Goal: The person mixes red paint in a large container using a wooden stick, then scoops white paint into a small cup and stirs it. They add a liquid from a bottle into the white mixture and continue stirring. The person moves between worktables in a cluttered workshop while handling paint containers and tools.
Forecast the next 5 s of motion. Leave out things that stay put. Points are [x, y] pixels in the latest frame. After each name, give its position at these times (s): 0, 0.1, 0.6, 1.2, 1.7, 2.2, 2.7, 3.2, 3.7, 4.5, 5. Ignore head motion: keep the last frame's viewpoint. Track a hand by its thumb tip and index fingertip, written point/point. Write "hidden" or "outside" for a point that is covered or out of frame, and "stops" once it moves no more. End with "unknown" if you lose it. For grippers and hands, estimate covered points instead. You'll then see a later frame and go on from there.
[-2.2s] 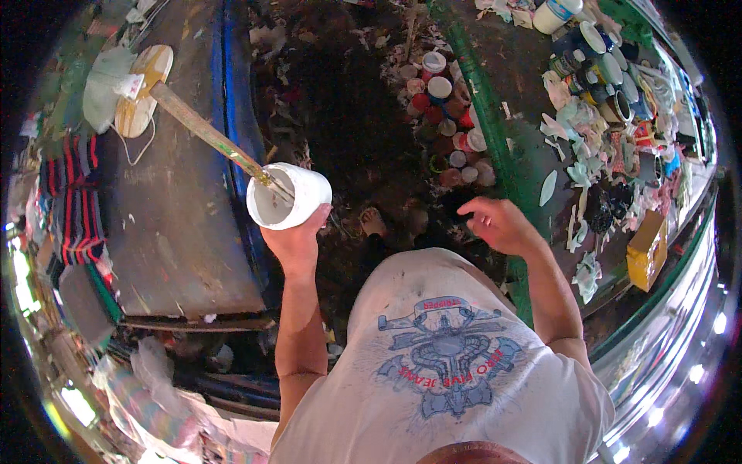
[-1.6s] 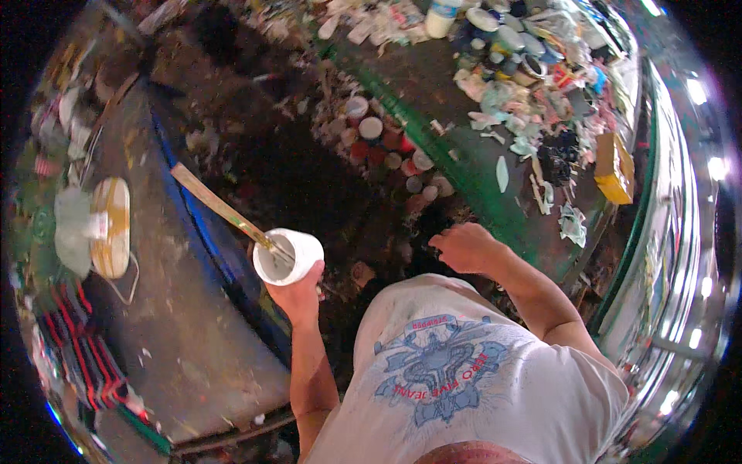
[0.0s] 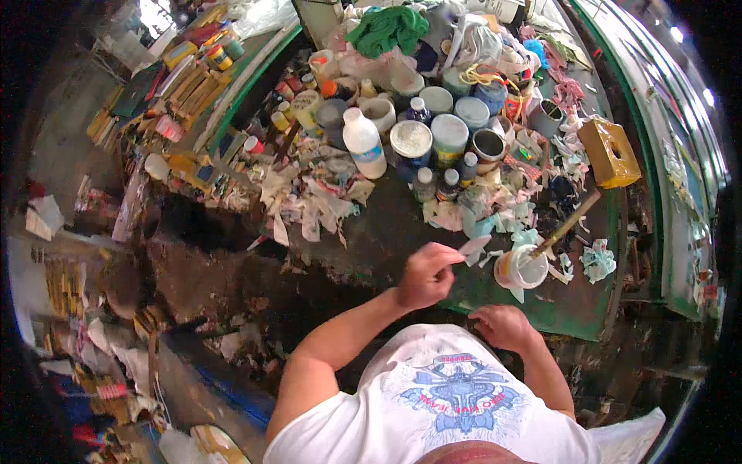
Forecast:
small white bottle with green label: [368, 90] [368, 90] [374, 91] [380, 92] [388, 51] [483, 302] [506, 331] [532, 309] [524, 315] [555, 285] [554, 281]
small white bottle cap: hidden hidden hidden hidden [370, 27] [481, 296] [521, 336] [549, 315] [540, 317] [469, 245] [475, 244]
left hand: [466, 272]/[477, 248] [432, 259]/[443, 249] [374, 90]/[377, 82] [380, 85]/[377, 78] [377, 33]/[373, 30] [472, 307]/[500, 293] [525, 356]/[529, 326] [549, 327]/[556, 306] [535, 321]/[551, 309] [469, 251]/[473, 235] [474, 255]/[479, 237]
right hand: [482, 326]/[476, 316] [475, 328]/[469, 319] [464, 355]/[465, 347] [460, 374]/[464, 367] [468, 353]/[469, 345] [450, 320]/[500, 273] [486, 344]/[518, 311] [512, 319]/[549, 300] [502, 324]/[540, 301] [548, 301]/[573, 276] [551, 299]/[572, 270]

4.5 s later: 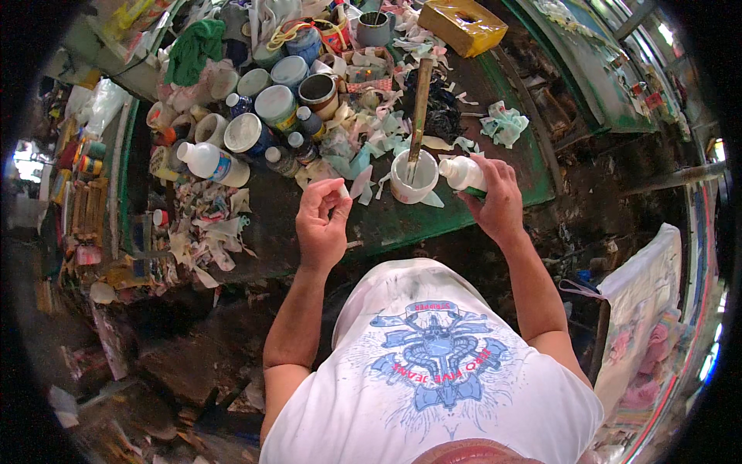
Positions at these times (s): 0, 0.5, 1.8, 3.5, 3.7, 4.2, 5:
wooden-handled stirring spatula: [420, 117] [420, 117] [420, 117] [420, 117] [420, 117] [420, 117] [417, 192]
small white bottle with green label: [466, 175] [461, 172] [461, 163] [450, 194] [438, 195] [269, 200] [260, 192]
small white bottle cap: [344, 193] [347, 188] [390, 186] [442, 187] [423, 189] [265, 196] [247, 186]
left hand: [348, 198]/[342, 181] [356, 199]/[348, 180] [393, 193]/[391, 175] [433, 187]/[438, 159] [451, 224]/[417, 157] [288, 195]/[258, 186] [422, 214]/[393, 164]
right hand: [467, 194]/[474, 156] [469, 191]/[469, 151] [475, 172]/[460, 143] [437, 212]/[452, 166] [428, 213]/[445, 168] [445, 122]/[466, 88] [414, 187]/[396, 177]

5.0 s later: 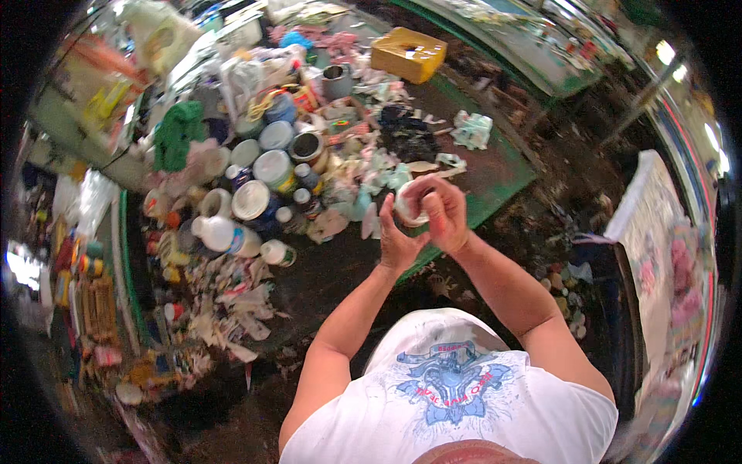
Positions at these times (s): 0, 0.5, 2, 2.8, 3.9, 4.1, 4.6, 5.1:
white plastic paint cup: [410, 204] [556, 203] [618, 114] [634, 92] [643, 91] [645, 92] [650, 91] [661, 100]
wooden-handled stirring spatula: [427, 204] [536, 218] [623, 133] [632, 107] [646, 104] [650, 102] [652, 101] [663, 113]
left hand: [430, 231]/[391, 195] [485, 230]/[475, 197] [581, 168]/[579, 138] [599, 136]/[594, 114] [623, 122]/[623, 107] [626, 123]/[627, 108] [630, 117]/[635, 105] [643, 123]/[646, 112]
right hand: [426, 196]/[406, 197] [562, 221]/[531, 231] [640, 131]/[618, 129] [644, 105]/[629, 104] [654, 101]/[643, 102] [656, 99]/[647, 99] [658, 98]/[650, 98] [668, 111]/[662, 109]

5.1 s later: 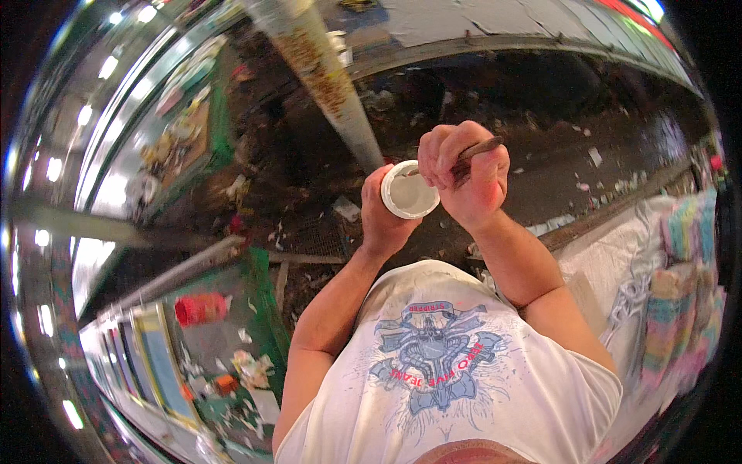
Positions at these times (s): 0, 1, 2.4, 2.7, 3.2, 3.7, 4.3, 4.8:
white plastic paint cup: [408, 190] [482, 130] [489, 139] [483, 137] [477, 153] [475, 161] [484, 137] [479, 127]
wooden-handled stirring spatula: [464, 155] [498, 75] [497, 114] [495, 111] [485, 138] [506, 131] [526, 129] [553, 151]
left hand: [423, 209]/[392, 168] [479, 155]/[489, 116] [486, 160]/[494, 110] [477, 165]/[489, 115] [466, 178]/[493, 133] [467, 185]/[492, 143] [485, 156]/[486, 106] [483, 147]/[478, 99]
right hand: [496, 152]/[449, 177] [500, 68]/[479, 84] [538, 156]/[479, 133] [525, 140]/[469, 122] [503, 146]/[456, 159] [525, 149]/[476, 141] [584, 164]/[553, 139] [651, 239]/[630, 203]

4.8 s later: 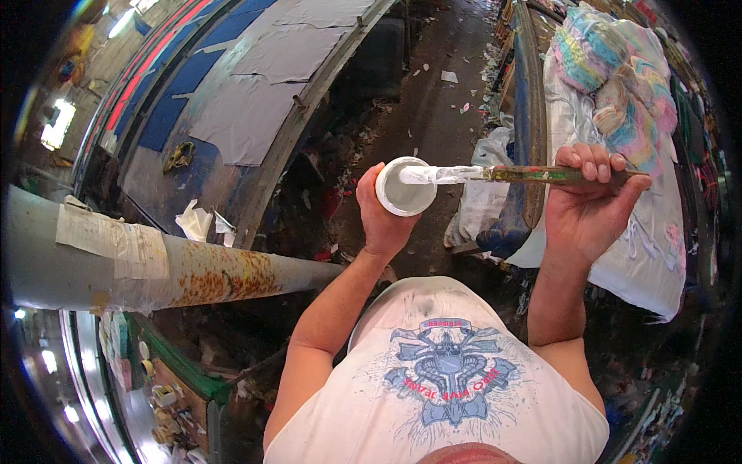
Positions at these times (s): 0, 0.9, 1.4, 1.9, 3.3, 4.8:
white plastic paint cup: [406, 187] [442, 210] [418, 190] [476, 235] [576, 325] [636, 326]
wooden-handled stirring spatula: [522, 175] [557, 212] [423, 129] [498, 206] [618, 287] [655, 319]
left hand: [422, 198]/[384, 165] [462, 230]/[439, 181] [436, 217]/[421, 174] [477, 270]/[485, 223] [561, 349]/[585, 316] [628, 341]/[637, 325]
right hand: [648, 188]/[619, 174] [564, 223]/[519, 224] [536, 250]/[542, 238] [518, 341]/[522, 340] [528, 401]/[526, 405] [583, 403]/[575, 410]

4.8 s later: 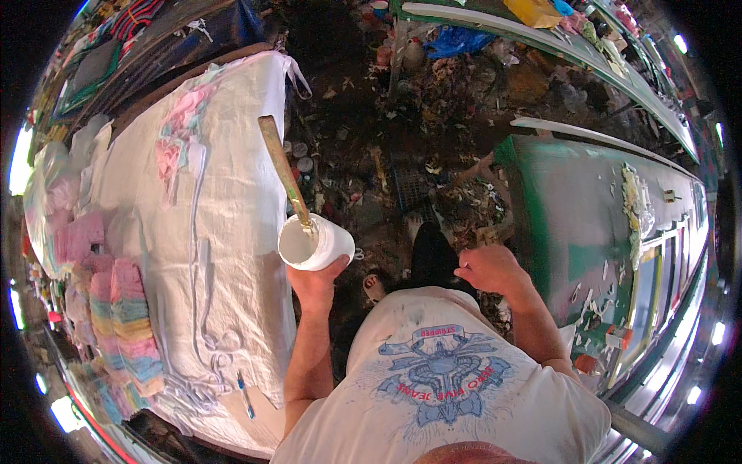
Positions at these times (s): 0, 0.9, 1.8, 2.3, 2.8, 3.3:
white plastic paint cup: [315, 244] [324, 46] outside outside outside hidden
wooden-handled stirring spatula: [288, 176] [293, 11] outside outside hidden hidden
left hand: [346, 257]/[314, 231] [353, 52]/[323, 42] outside outside outside/[218, 2] outside/[219, 3]
right hand: [456, 274]/[469, 270] [439, 67]/[444, 68] [335, 10]/[345, 10] [336, 9]/[340, 11] [376, 19]/[377, 22] [395, 24]/[396, 29]

